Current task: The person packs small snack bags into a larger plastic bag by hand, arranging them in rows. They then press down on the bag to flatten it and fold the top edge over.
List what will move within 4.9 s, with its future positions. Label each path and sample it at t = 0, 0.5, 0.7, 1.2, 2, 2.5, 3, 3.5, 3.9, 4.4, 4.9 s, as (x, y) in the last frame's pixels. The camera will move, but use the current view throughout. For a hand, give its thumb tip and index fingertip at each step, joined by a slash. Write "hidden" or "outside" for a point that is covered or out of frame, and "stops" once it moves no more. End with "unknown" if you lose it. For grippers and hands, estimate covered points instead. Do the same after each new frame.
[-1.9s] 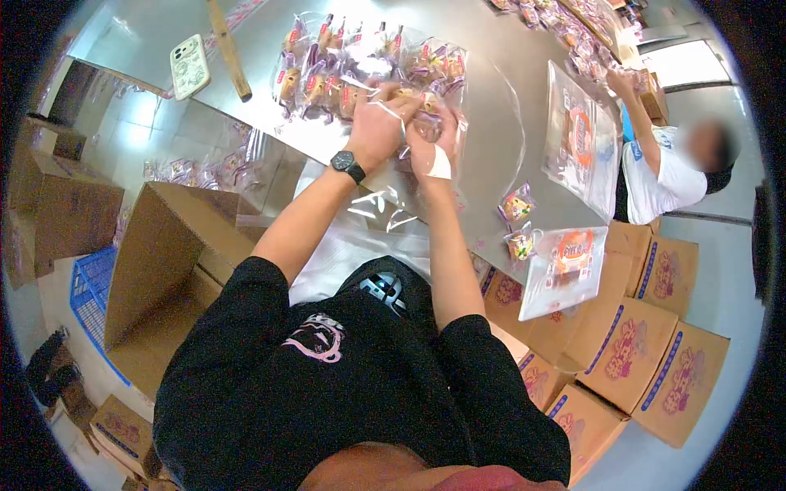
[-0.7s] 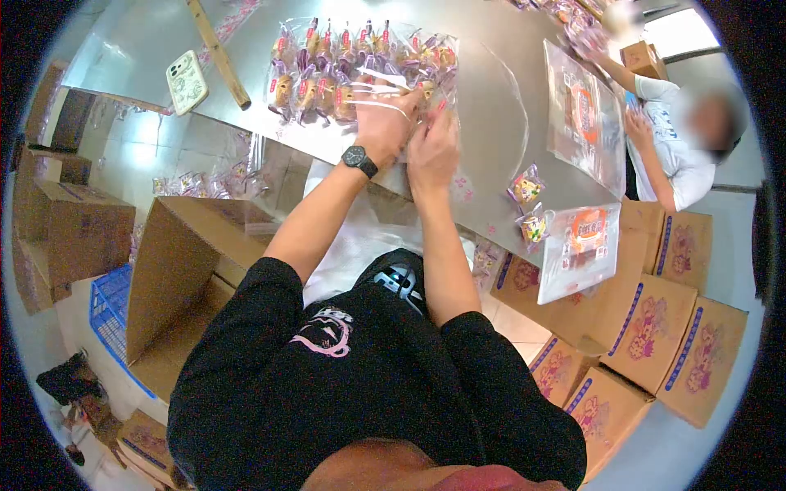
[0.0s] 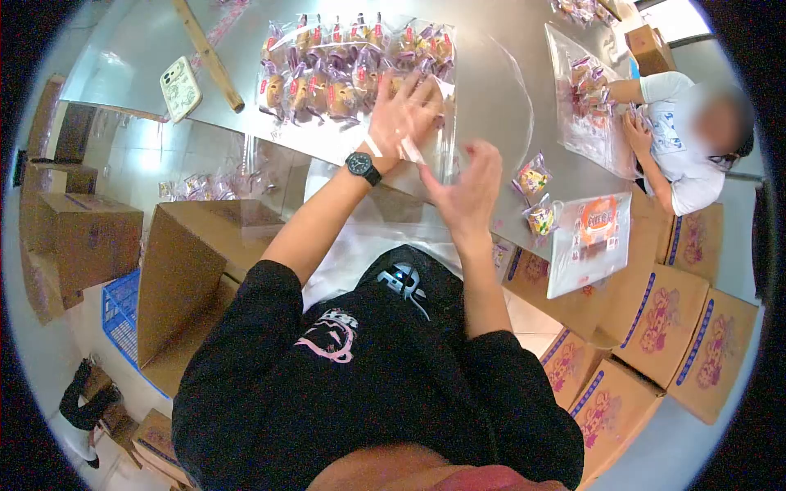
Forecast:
left hand: (433, 117)/(444, 88) (442, 109)/(445, 84) (445, 116)/(449, 84) (367, 113)/(362, 88) (359, 124)/(343, 94) (346, 103)/(345, 80) (341, 127)/(315, 101) (340, 121)/(323, 92) (383, 102)/(383, 65) (383, 100)/(381, 68) (379, 104)/(373, 72)
right hand: (451, 148)/(462, 139) (455, 148)/(461, 138) (446, 177)/(456, 155) (386, 114)/(390, 82) (371, 104)/(364, 69) (372, 108)/(382, 76) (359, 100)/(359, 73) (371, 107)/(387, 73) (395, 114)/(415, 80) (397, 104)/(408, 82) (402, 96)/(422, 79)

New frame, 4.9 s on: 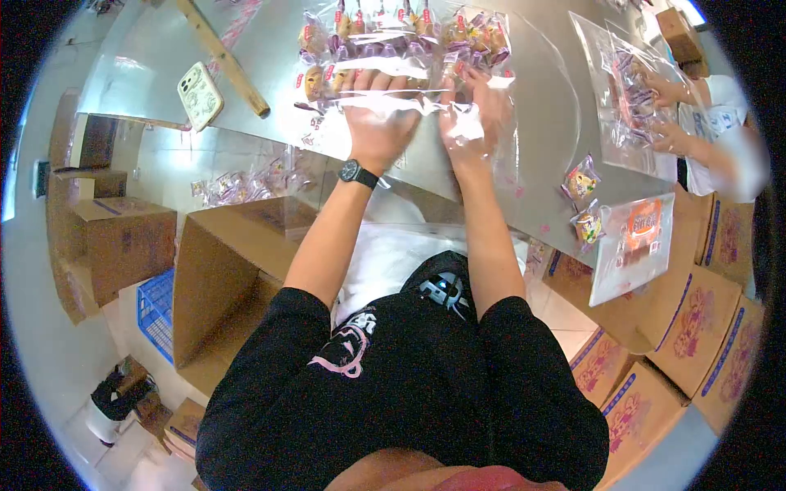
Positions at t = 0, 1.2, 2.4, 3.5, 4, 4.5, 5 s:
small purple snack bag: hidden hidden hidden (513, 12) (446, 268) (446, 227) (459, 187)
small purple snack bag: hidden hidden hidden (463, 4) (390, 247) (412, 200) (395, 151)
left hand: (417, 104)/(408, 69) (397, 95)/(382, 63) (401, 113)/(395, 83) (434, 140)/(402, 83) (391, 250)/(389, 213) (422, 199)/(388, 161) (407, 157)/(396, 132)
right hand: (442, 94)/(463, 75) (426, 102)/(438, 68) outside (492, 25)/outside (434, 286)/(426, 234) (429, 230)/(431, 181) (440, 200)/(448, 143)

